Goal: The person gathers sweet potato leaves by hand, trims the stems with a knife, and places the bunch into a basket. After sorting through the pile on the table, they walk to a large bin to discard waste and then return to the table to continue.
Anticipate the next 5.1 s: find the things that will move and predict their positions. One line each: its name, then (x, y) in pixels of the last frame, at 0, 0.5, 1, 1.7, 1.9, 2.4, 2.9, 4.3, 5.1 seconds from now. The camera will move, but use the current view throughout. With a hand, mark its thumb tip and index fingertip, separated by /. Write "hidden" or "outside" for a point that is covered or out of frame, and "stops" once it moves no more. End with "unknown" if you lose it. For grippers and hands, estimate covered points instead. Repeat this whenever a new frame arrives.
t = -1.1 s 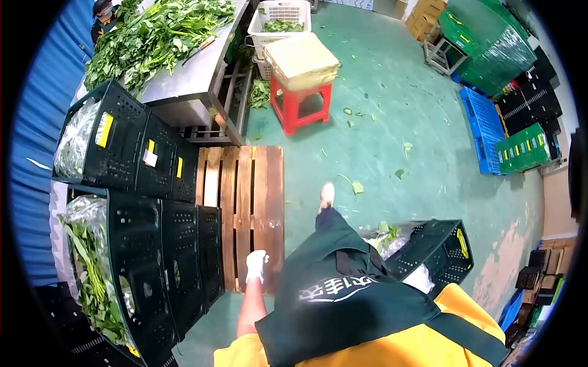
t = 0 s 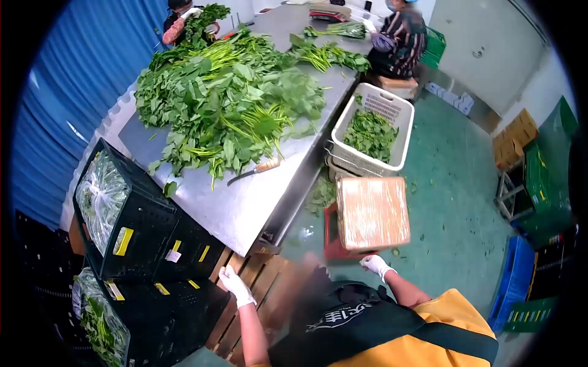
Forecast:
bunch of sweet potato leaves: hidden hidden hidden hidden hidden hidden (229, 130) (275, 101) (250, 134)
left hand: (229, 266)/(224, 266) (229, 235)/(223, 243) (227, 231)/(219, 242) (233, 232)/(222, 240) (285, 202)/(273, 201) (303, 172)/(299, 167) (302, 167)/(298, 164) (306, 116)/(304, 113) (272, 135)/(268, 133)
right hand: (361, 264)/(362, 263) (367, 227)/(368, 231) (293, 150)/(284, 135) (308, 148)/(298, 139) (323, 133)/(313, 124) (338, 106)/(335, 101) (259, 143)/(259, 141) (314, 116)/(318, 113) (297, 118)/(292, 112)

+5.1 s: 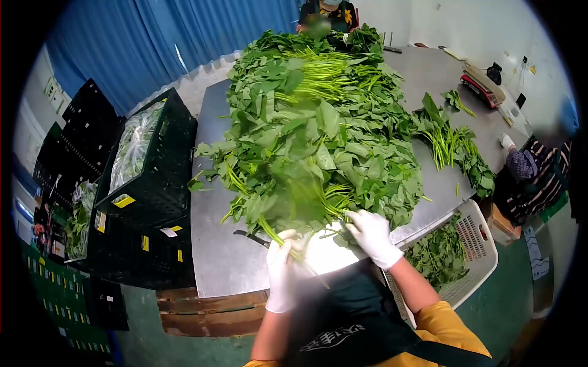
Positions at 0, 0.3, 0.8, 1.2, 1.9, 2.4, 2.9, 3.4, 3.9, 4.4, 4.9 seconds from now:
bunch of sweet potato leaves: (263, 220) (212, 231) (281, 193) (302, 179) (295, 185) (281, 183) (279, 191) (279, 194) (269, 197) (263, 207) (280, 198)
left hand: (287, 242)/(289, 232) (265, 244)/(264, 233) (307, 225)/(308, 218) (332, 218)/(331, 210) (309, 218)/(309, 213) (306, 227)/(311, 222) (323, 235)/(320, 232) (332, 239)/(333, 231) (322, 239)/(320, 235) (318, 241)/(315, 240) (336, 250)/(332, 247)
right hand: (351, 225)/(351, 215) (348, 203)/(346, 198) (356, 229)/(351, 224) (362, 244)/(359, 240) (344, 242)/(342, 225) (329, 246)/(323, 249) (329, 249)/(327, 234) (366, 244)/(362, 241) (446, 222)/(429, 209) (390, 236)/(383, 234) (342, 244)/(338, 242)

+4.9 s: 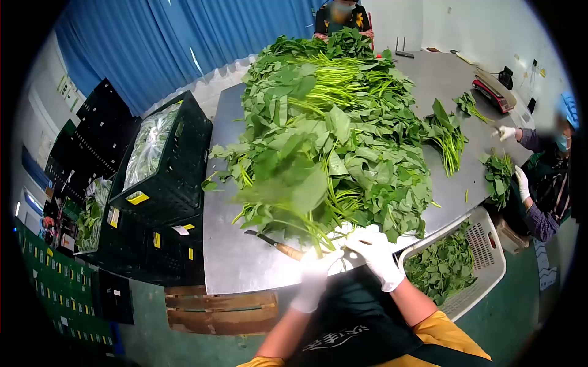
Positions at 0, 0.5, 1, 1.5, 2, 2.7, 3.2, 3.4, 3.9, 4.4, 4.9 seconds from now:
bunch of sweet potato leaves: (289, 200) (263, 205) (232, 241) (271, 202) (265, 206) (267, 211) (274, 208) (261, 209) (250, 214) (293, 200) (276, 204)
left hand: (342, 252)/(338, 249) (301, 245)/(303, 233) (305, 241)/(303, 229) (325, 230)/(322, 223) (321, 237)/(320, 229) (318, 245)/(325, 236) (331, 246)/(333, 245) (310, 240)/(311, 237) (298, 239)/(306, 238) (335, 237)/(337, 229) (308, 230)/(306, 229)
right hand: (348, 246)/(344, 244) (358, 225)/(359, 208) (351, 220)/(351, 214) (337, 251)/(335, 246) (414, 235)/(408, 232) (332, 254)/(331, 261) (351, 255)/(346, 252) (416, 234)/(410, 222) (339, 209)/(343, 196) (339, 249)/(338, 240) (443, 221)/(433, 210)

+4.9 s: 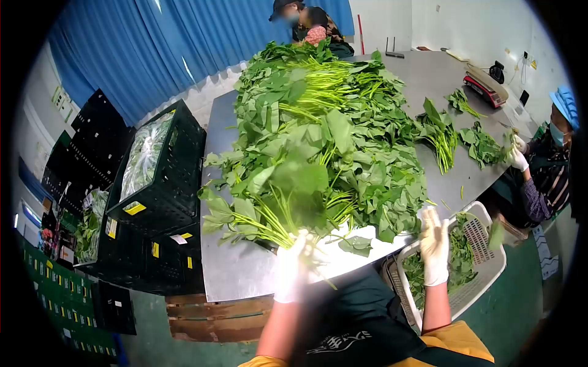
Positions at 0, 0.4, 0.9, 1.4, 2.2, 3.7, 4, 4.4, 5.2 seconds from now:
bunch of sweet potato leaves: (271, 209) (245, 220) (243, 241) (272, 218) (277, 216) (258, 230) (255, 226) (287, 205) (281, 214)
left hand: (304, 234)/(301, 233) (284, 244)/(285, 239) (288, 241)/(291, 237) (316, 243)/(315, 236) (326, 246)/(325, 240) (299, 239)/(294, 234) (288, 232)/(284, 227) (324, 235)/(324, 227) (330, 237)/(331, 234)
right hand: (439, 218)/(428, 208) (335, 222)/(338, 214) (345, 226)/(340, 221) (333, 252)/(331, 245) (355, 246)/(352, 244) (333, 251)/(337, 250) (338, 259)/(337, 252) (342, 260)/(339, 260) (375, 245)/(371, 241)

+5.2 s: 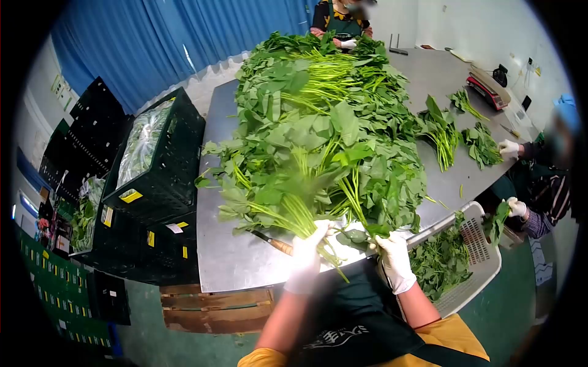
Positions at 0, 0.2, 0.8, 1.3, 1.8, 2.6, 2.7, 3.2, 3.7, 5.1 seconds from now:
bunch of sweet potato leaves: (280, 204) (314, 201) (251, 213) (204, 230) (209, 244) (241, 207) (243, 201) (255, 200) (249, 213) (277, 204)
left hand: (330, 229)/(331, 226) (347, 235)/(349, 230) (288, 224)/(292, 220) (243, 247)/(242, 240) (259, 239)/(261, 236) (282, 214)/(283, 211) (286, 217)/(287, 213) (306, 228)/(309, 225) (276, 236)/(278, 235) (321, 232)/(321, 225)
right hand: (375, 239)/(370, 235) (361, 244)/(356, 237) (432, 233)/(414, 214) (321, 228)/(319, 222) (334, 190)/(332, 187) (358, 217)/(353, 219) (338, 232)/(334, 234) (342, 234)/(339, 229) (347, 222)/(343, 215) (375, 227)/(371, 221)

